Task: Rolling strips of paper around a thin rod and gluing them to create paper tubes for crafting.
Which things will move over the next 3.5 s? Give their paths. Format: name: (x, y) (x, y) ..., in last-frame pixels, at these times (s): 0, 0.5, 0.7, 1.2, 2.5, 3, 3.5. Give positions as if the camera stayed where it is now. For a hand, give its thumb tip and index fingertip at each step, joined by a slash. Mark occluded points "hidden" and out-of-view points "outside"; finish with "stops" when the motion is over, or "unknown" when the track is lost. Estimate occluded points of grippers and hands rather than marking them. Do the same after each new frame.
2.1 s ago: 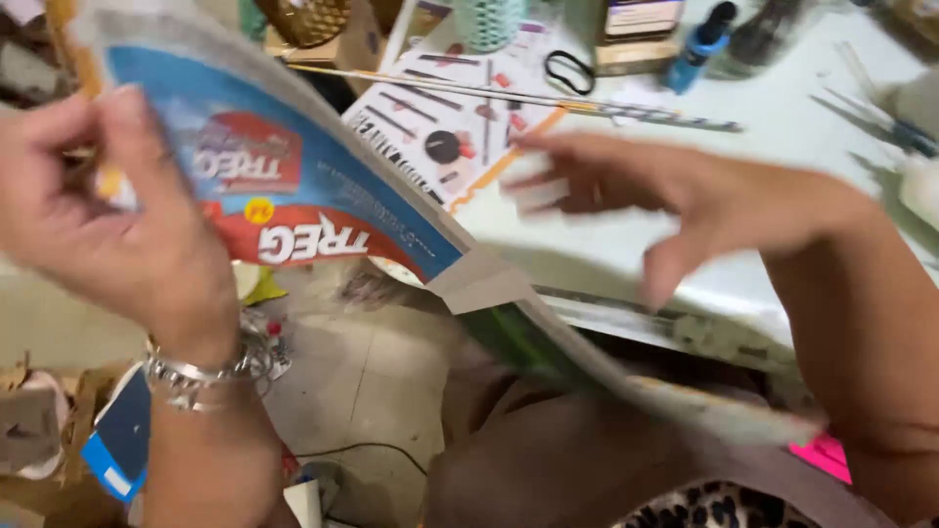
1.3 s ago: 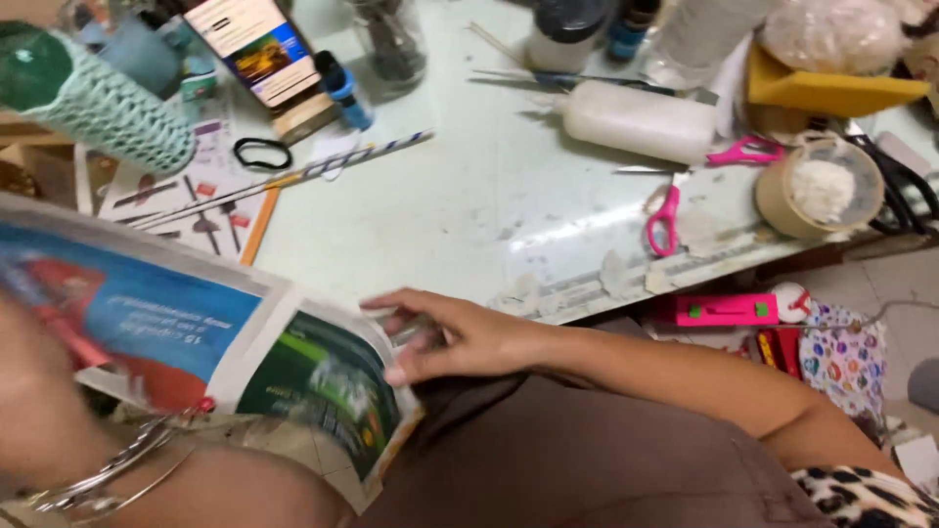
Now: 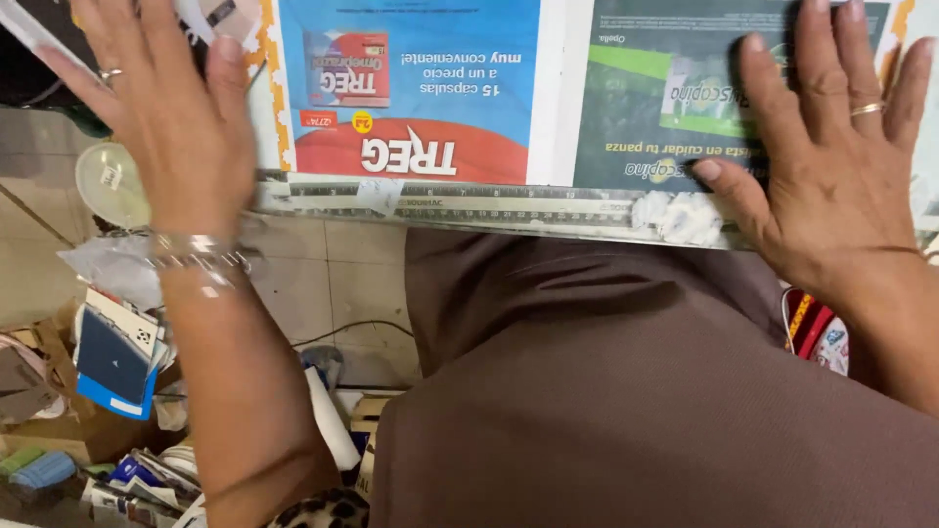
blue and green printed paper strip: (558, 91) (563, 99) (557, 100) (561, 102) (569, 65) (557, 76) (557, 76)
left hand: (242, 41)/outside (523, 115)/(573, 60) (527, 129)/(570, 58) (540, 144)/(579, 60) (528, 139)/(491, 12) outside outside
right hand: (696, 171)/(737, 40) (532, 266)/(539, 148) (558, 291)/(535, 201) (567, 276)/(567, 153) unknown

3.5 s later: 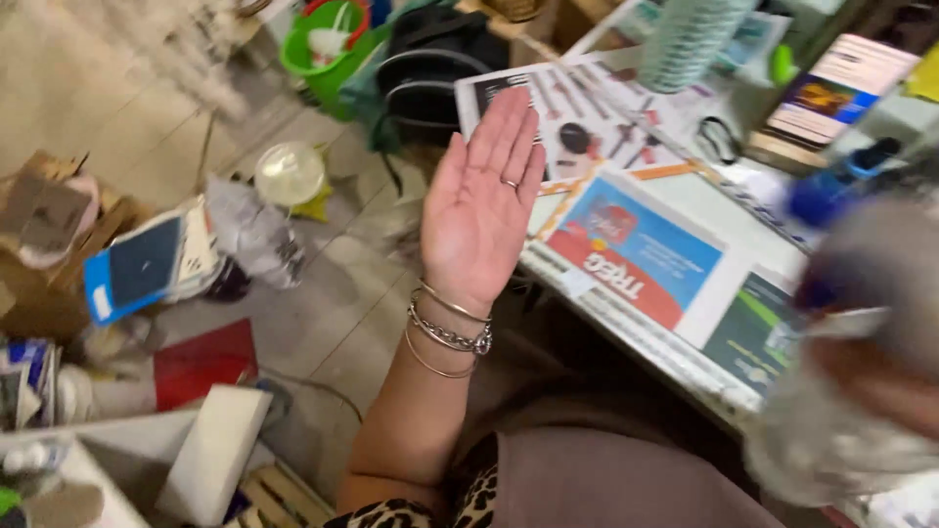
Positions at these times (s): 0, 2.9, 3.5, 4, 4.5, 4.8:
left hand: (455, 135)/(504, 91) (818, 382)/(835, 290) (713, 279)/(715, 231) (700, 273)/(706, 232) (645, 274)/(642, 203) (592, 237)/(608, 197)

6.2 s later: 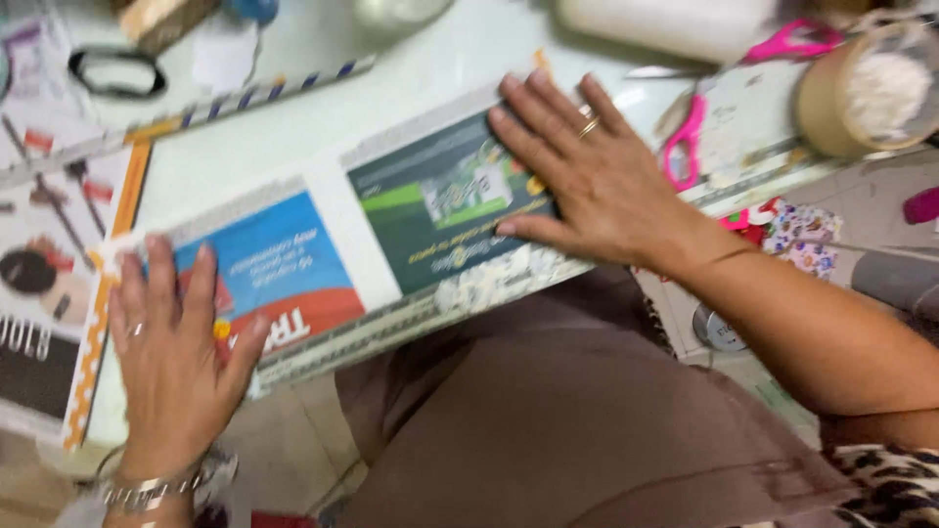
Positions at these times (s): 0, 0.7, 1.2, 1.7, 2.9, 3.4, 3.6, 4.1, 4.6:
blue and green printed paper strip: (349, 232) (339, 251) (354, 245) (353, 245) (315, 265) (302, 260) (302, 262) (298, 262) (291, 232)
thin wooden rod: hidden hidden hidden hidden hidden hidden hidden (611, 94) (596, 106)
Beauty Tools flyer: (51, 286) (18, 275) outside outside stops
white glue bottle: (668, 22) (668, 22) (668, 22) (668, 22) (668, 22) outside outside (540, 54) (540, 54)
left hand: (266, 325)/(202, 248) outside outside outside (274, 342)/(215, 286) (433, 313)/(420, 273) (432, 312)/(420, 273) (430, 310)/(416, 274) (409, 281)/(411, 247)
right hand: (499, 222)/(490, 105) (473, 264)/(430, 153) (444, 278)/(399, 180) (432, 285)/(394, 183) (592, 98)/(594, 43) outside outside (577, 78)/(608, 65) (659, 146)/(652, 149)

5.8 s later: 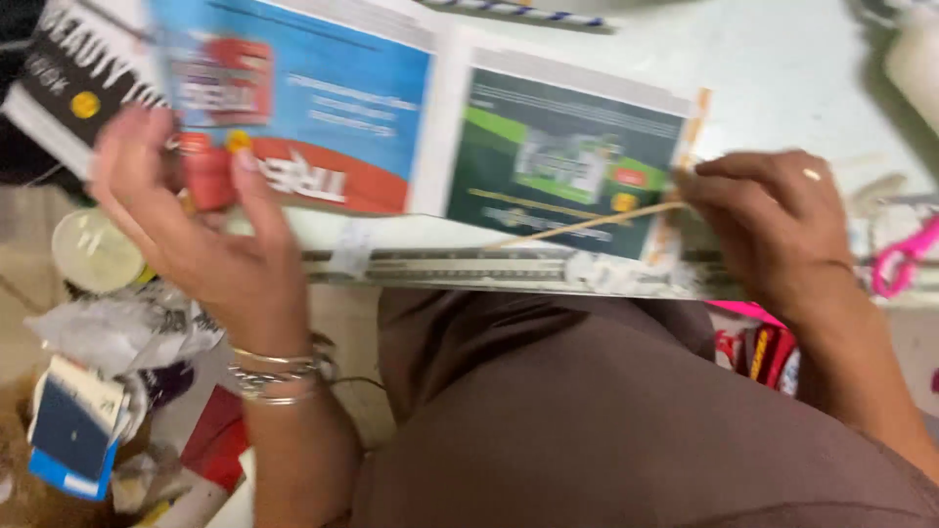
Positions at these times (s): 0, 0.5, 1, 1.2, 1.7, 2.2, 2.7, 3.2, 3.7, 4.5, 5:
blue and green printed paper strip: (440, 125) (440, 123) (421, 119) (404, 116) (441, 102) stops
thin wooden rod: (646, 211) (657, 175) (772, 201) (728, 151) (731, 179) (739, 174) (740, 189) (735, 187) (727, 182) (731, 185) (734, 186)
left hand: (232, 159)/(167, 132) (461, 197)/(464, 181) (486, 203)/(485, 152) (477, 192)/(506, 160) (585, 219)/(599, 217) (584, 218)/(603, 208) (568, 213)/(605, 203) (567, 220)/(605, 204) (587, 210)/(598, 207) (577, 199)/(600, 209) (576, 197)/(603, 198)
right hand: (692, 187)/(696, 177) (670, 172)/(668, 165) (789, 180)/(765, 187) (701, 167)/(709, 133) (686, 200)/(692, 185) (627, 266)/(651, 251) (636, 254)/(642, 231) (618, 234)/(638, 213) (633, 215)/(631, 206) (633, 194)/(634, 196) (631, 187)/(626, 186)

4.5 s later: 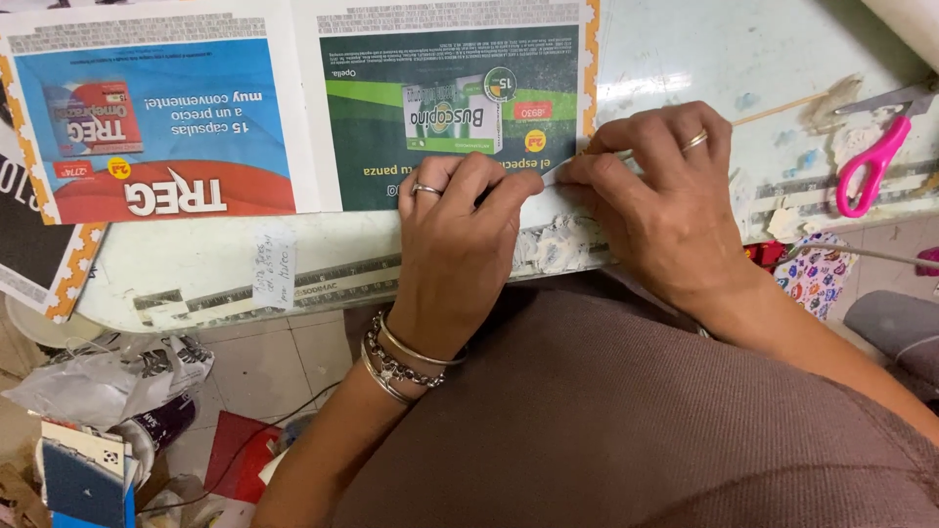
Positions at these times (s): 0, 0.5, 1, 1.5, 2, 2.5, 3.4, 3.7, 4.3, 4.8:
left hand: (505, 186)/(533, 193) (503, 184)/(532, 180) (500, 187)/(532, 191) (511, 181)/(520, 197) (500, 193)/(516, 195) (504, 211)/(528, 197) (517, 215)/(529, 188) (519, 216)/(531, 182) (503, 186)/(471, 113) (485, 175)/(447, 103)
right hand: (567, 166)/(568, 169) (563, 160)/(558, 159) (579, 151)/(596, 148) (545, 157)/(555, 164) (540, 175)/(559, 174) (543, 172)/(562, 177) (540, 161)/(562, 167) (540, 167)/(563, 170) (548, 214)/(532, 179) (533, 204)/(532, 175)

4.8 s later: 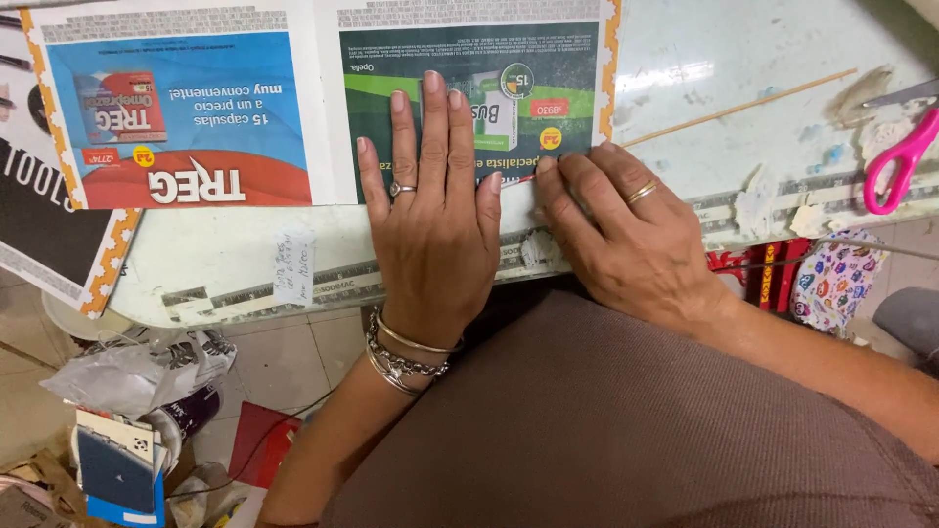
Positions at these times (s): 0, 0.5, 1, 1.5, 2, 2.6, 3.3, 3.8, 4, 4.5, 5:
thin wooden rod: (678, 128) (668, 118) (650, 112) (653, 109) (649, 95) (664, 96) (654, 97) (637, 110) (632, 111) (645, 105) (616, 117)
left hand: (497, 168)/(459, 96) (472, 163)/(445, 91) (393, 152)/(393, 77) unknown
right hand: (545, 197)/(545, 168) (538, 200)/(525, 162) (529, 209)/(519, 155) (530, 199)/(520, 151) (529, 200)/(517, 139) (578, 176)/(543, 141) (792, 25)/(791, 30) (738, 77)/(748, 83) (711, 60)/(712, 62) (791, 35)/(788, 39) (735, 64)/(731, 62)

